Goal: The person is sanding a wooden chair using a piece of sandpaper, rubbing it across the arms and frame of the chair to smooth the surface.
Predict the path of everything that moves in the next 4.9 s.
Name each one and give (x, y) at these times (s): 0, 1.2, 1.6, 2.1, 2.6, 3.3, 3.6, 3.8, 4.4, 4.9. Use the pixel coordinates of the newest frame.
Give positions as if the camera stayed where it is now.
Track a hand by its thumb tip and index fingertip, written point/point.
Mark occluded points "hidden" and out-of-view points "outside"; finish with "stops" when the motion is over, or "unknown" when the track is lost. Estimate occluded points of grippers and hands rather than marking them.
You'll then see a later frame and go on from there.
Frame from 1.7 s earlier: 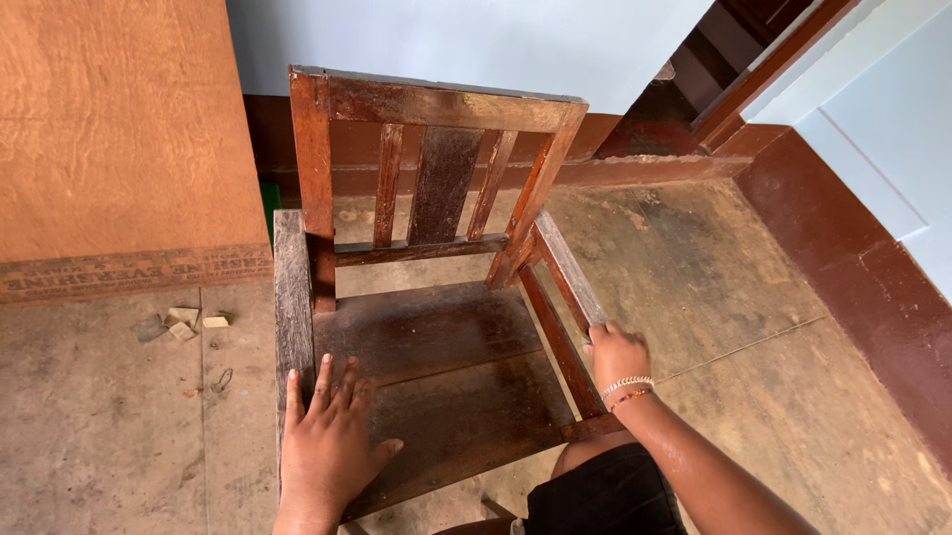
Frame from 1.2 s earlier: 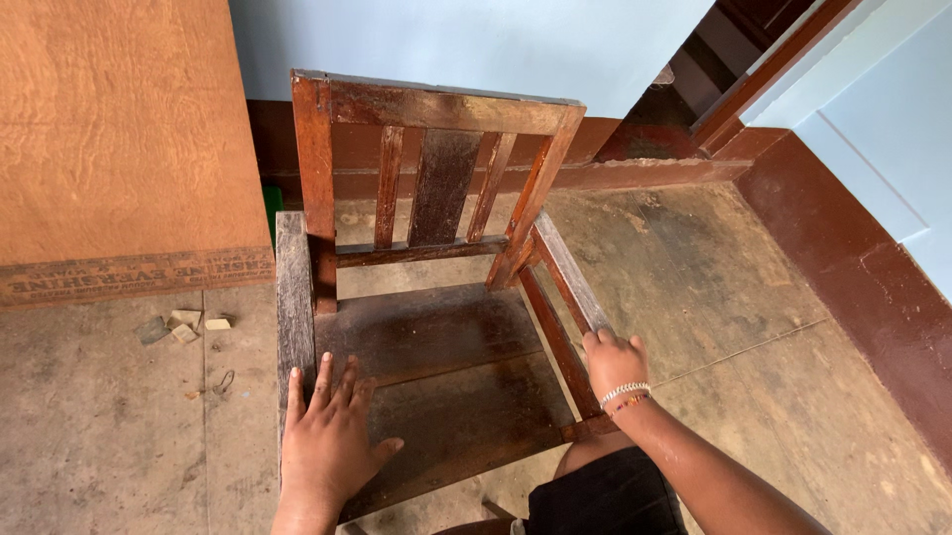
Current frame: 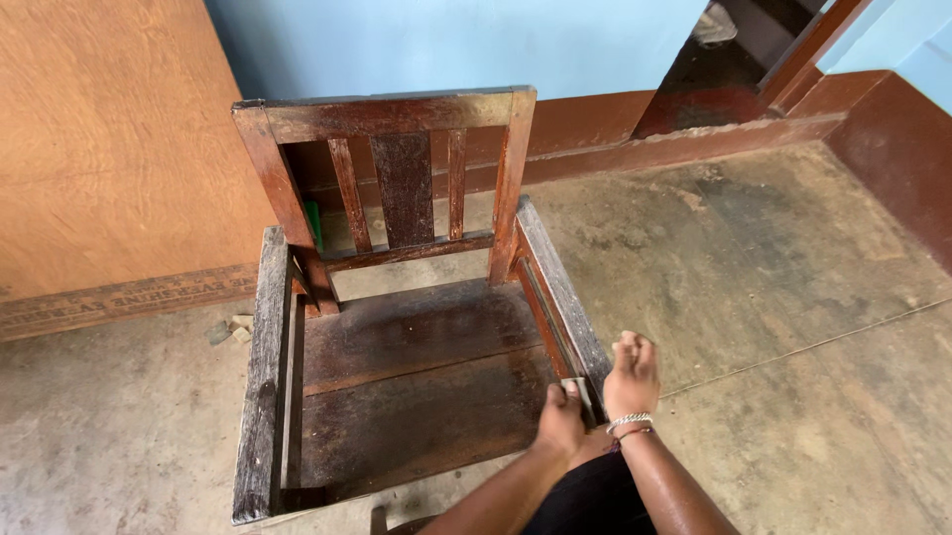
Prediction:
folded piece of sandpaper: (573, 388) (584, 384) (579, 385) (581, 382) (572, 376) (580, 395) (583, 406) (597, 423) (576, 381) (560, 333)
left hand: (572, 388)/(581, 397) (579, 380)/(582, 394) (575, 379)/(577, 385) (578, 377)/(576, 382) (574, 375)/(579, 387) (586, 395)/(576, 392) (594, 408)/(583, 404) (605, 417)/(594, 413) (570, 372)/(575, 381) (548, 325)/(555, 331)
right hand: (626, 340)/(627, 338) (643, 351)/(637, 344) (628, 361)/(626, 337) (598, 341)/(589, 350) (599, 337)/(594, 347) (604, 333)/(606, 334) (603, 335)/(607, 337) (603, 333)/(607, 335) (603, 343)/(607, 340) (600, 346)/(608, 342)

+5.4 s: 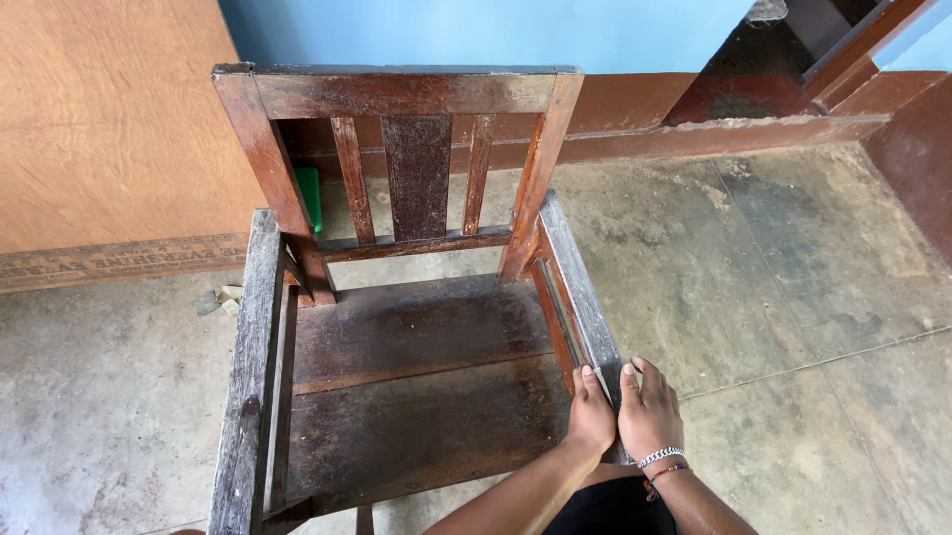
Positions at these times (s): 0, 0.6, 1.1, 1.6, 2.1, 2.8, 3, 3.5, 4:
folded piece of sandpaper: (598, 380) (600, 378) (584, 364) (570, 304) (573, 309) (574, 316) (564, 291) (575, 292) (553, 297)
left hand: (586, 368)/(593, 366) (582, 360)/(602, 361) (572, 354)/(582, 360) (555, 288)/(583, 295) (553, 296)/(594, 297) (553, 299)/(594, 308) (548, 277)/(570, 284) (594, 295)/(561, 293) (563, 311)/(557, 309)

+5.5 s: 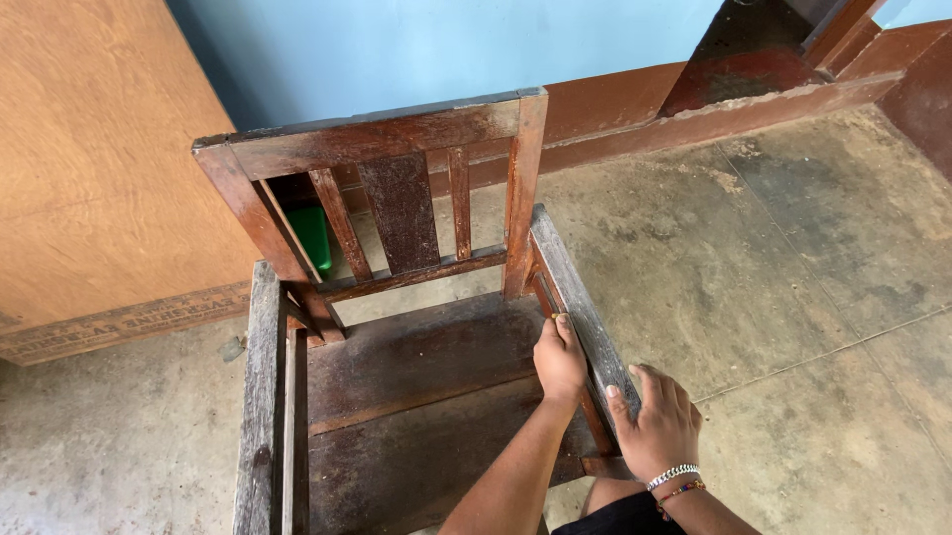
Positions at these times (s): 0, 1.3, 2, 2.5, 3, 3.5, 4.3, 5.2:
folded piece of sandpaper: (561, 320) (569, 332) (548, 284) (559, 312) (559, 318) (562, 321) (544, 283) (536, 260)
left hand: (562, 316)/(568, 333) (563, 328)/(577, 342) (543, 272)/(545, 291) (551, 303)/(558, 317) (549, 309)/(565, 330) (553, 311)/(565, 323) (543, 282)/(555, 297) (536, 255)/(540, 273)
right hand: (611, 390)/(636, 367) (621, 392)/(632, 367) (621, 392)/(634, 370) (612, 389)/(635, 379) (614, 389)/(633, 381) (614, 389)/(632, 378) (617, 392)/(636, 384) (619, 395)/(634, 387)

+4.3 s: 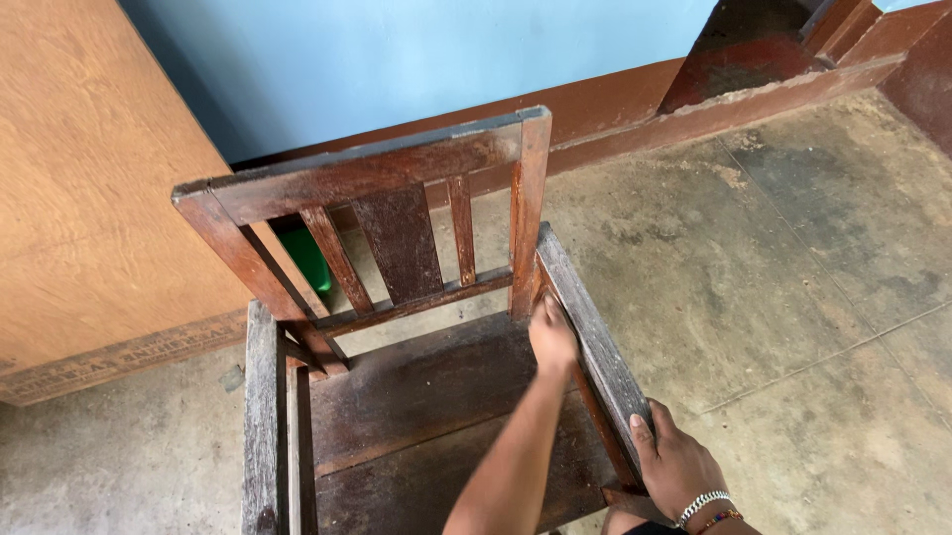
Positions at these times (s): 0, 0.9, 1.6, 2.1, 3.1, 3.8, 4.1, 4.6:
folded piece of sandpaper: (552, 300) (542, 276) (540, 282) (537, 263) (532, 263) (529, 275) (540, 254) (539, 273)
left hand: (550, 299)/(564, 314) (542, 272)/(546, 289) (537, 276)/(547, 298) (535, 262)/(541, 281) (534, 264)/(536, 278) (531, 269)/(533, 279) (539, 256)/(540, 265) (540, 277)/(543, 289)

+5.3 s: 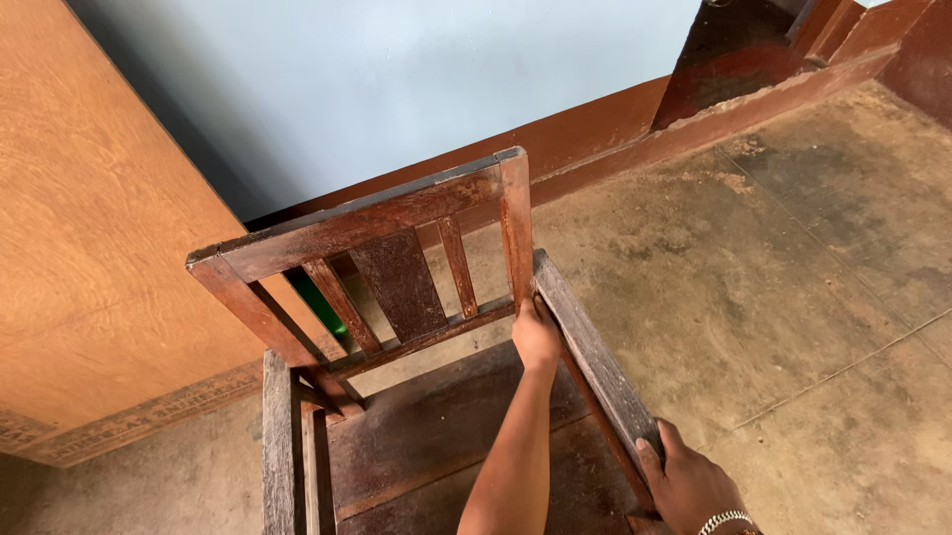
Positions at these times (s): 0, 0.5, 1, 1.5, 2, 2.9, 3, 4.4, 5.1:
folded piece of sandpaper: (537, 302) (529, 280) (526, 289) (525, 288) (534, 286) (541, 305) (549, 319) (627, 438) (506, 533)
left hand: (537, 300)/(541, 317) (532, 294)/(528, 288) (526, 302)/(522, 287) (528, 291)/(528, 301) (538, 295)/(536, 299) (542, 316)/(548, 323) (551, 331)/(559, 338) (625, 435)/(623, 452) outside
right hand: (645, 442)/(666, 432) (644, 442)/(664, 431) (637, 446)/(658, 431) (637, 443)/(658, 423) (637, 441)/(656, 424) (642, 440)/(662, 421) (644, 444)/(662, 429) (662, 419)/(658, 417) outside

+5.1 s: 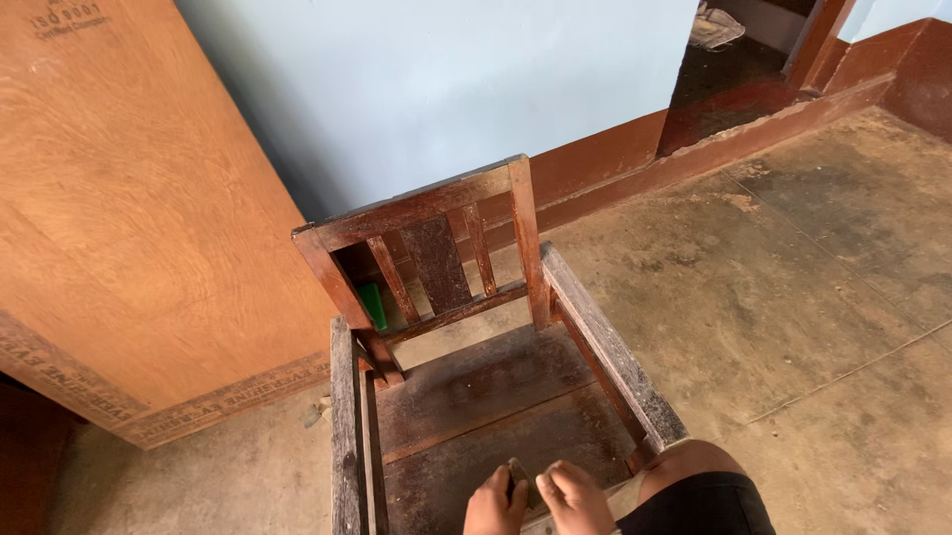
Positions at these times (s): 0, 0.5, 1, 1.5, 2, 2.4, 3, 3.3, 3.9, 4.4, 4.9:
folded piece of sandpaper: (518, 476) (511, 505) (515, 505) (524, 505) (525, 509) (529, 499) (542, 488) (563, 476) (701, 394) (651, 373) (648, 363)
left hand: (520, 483)/(515, 481) (507, 517)/(503, 510) (505, 514)/(489, 507) (516, 516)/(501, 521) (520, 516)/(500, 510) (524, 514)/(509, 498) (532, 502)/(533, 494) (510, 488)/(512, 485) (342, 485)/(302, 490) (369, 479)/(349, 493) (363, 476)/(356, 474)
right hand: (543, 475)/(547, 487) (527, 503)/(521, 505) (533, 494)/(535, 514) (533, 514)/(528, 497) (536, 516)/(544, 522) (545, 507)/(561, 502) (532, 480)/(529, 462) (553, 465)/(552, 468) (702, 397)/(696, 392) (626, 391)/(648, 392) (626, 394)/(630, 393)

